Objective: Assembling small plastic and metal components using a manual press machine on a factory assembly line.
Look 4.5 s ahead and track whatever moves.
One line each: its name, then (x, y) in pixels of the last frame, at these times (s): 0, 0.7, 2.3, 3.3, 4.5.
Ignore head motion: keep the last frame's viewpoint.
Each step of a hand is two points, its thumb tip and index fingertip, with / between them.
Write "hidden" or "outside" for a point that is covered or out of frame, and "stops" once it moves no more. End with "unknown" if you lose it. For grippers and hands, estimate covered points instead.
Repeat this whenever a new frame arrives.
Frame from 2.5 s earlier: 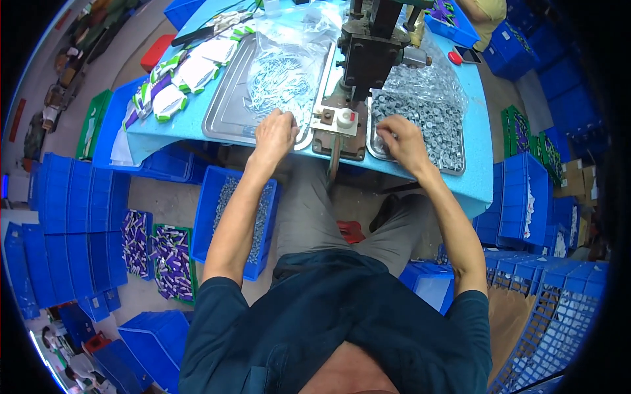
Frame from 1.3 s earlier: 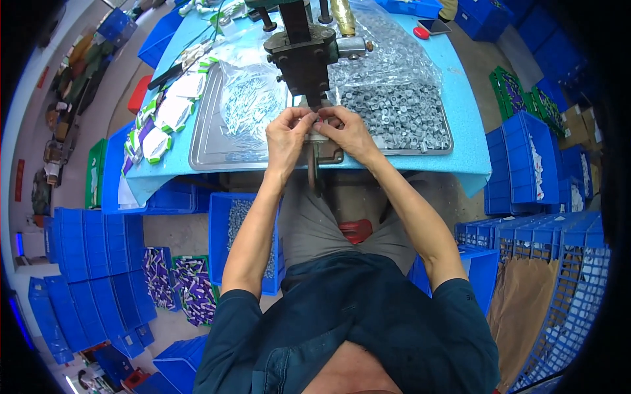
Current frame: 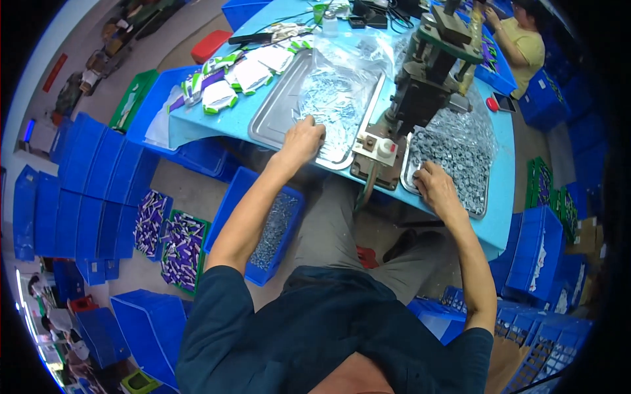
brass-colored press lever: (471, 47) (471, 47) (471, 47) (471, 47) (457, 72)
left hand: (321, 141)/(320, 135) (340, 135)/(345, 131) (373, 143)/(366, 139) (348, 138)/(350, 134) (380, 142)/(376, 138)
right hand: (418, 181)/(420, 176) (386, 150)/(387, 141) (493, 102)/(477, 93) (380, 137)/(390, 138) (511, 12)/(470, 9)

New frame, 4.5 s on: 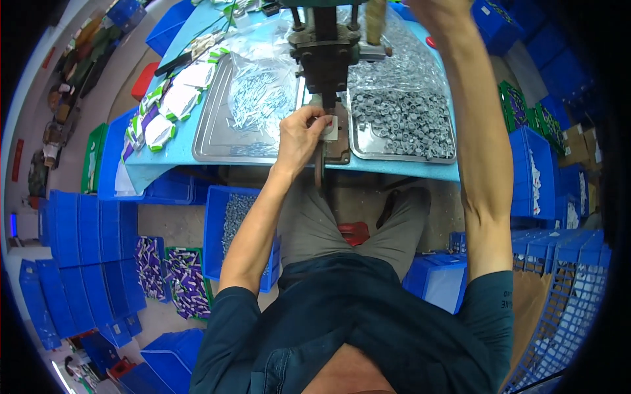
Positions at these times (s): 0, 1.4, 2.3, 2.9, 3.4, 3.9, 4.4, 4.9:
small grey plastic part: hidden (378, 119) (331, 120) (332, 119) (332, 119) hidden hidden hidden
small metal pin: hidden (284, 131) (328, 115) (329, 115) hidden hidden hidden hidden
left hand: (321, 120)/(317, 118) (282, 134)/(282, 131) (328, 116)/(327, 115) (330, 117)/(326, 115) (331, 117)/(327, 115) (339, 117)/(332, 114) (282, 144)/(278, 140) (279, 136)/(278, 132)
right hand: outside (377, 122)/(378, 119) (334, 123)/(332, 112) (334, 125)/(331, 114) (367, 61)/(352, 64) unknown

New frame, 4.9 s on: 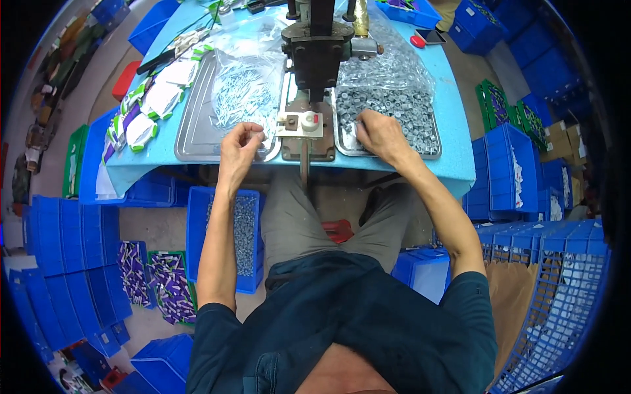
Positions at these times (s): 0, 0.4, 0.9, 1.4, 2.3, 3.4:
small grey plastic part: (357, 120) (308, 113) (306, 113) (303, 114) (318, 115) hidden
small metal pin: (261, 132) (284, 115) (287, 116) (298, 111) hidden hidden
left hand: (261, 135)/(261, 131) (281, 120)/(284, 114) (284, 115)/(284, 116) (294, 110)/(294, 112) (321, 113)/(312, 110) (260, 137)/(258, 132)
right hand: (358, 125)/(361, 119) (307, 117)/(313, 116) (307, 117)/(315, 111) (308, 119)/(309, 115) (385, 6)/(366, 17) (346, 126)/(349, 122)

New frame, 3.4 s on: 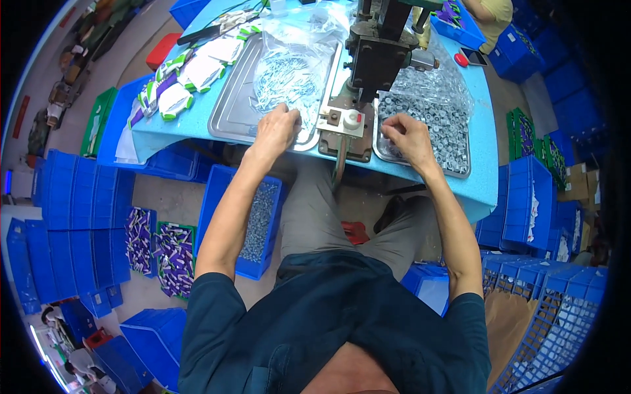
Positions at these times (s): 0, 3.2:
left hand: (297, 127)/(296, 121) (336, 111)/(335, 110)
right hand: (384, 131)/(387, 127) (452, 42)/(438, 39)

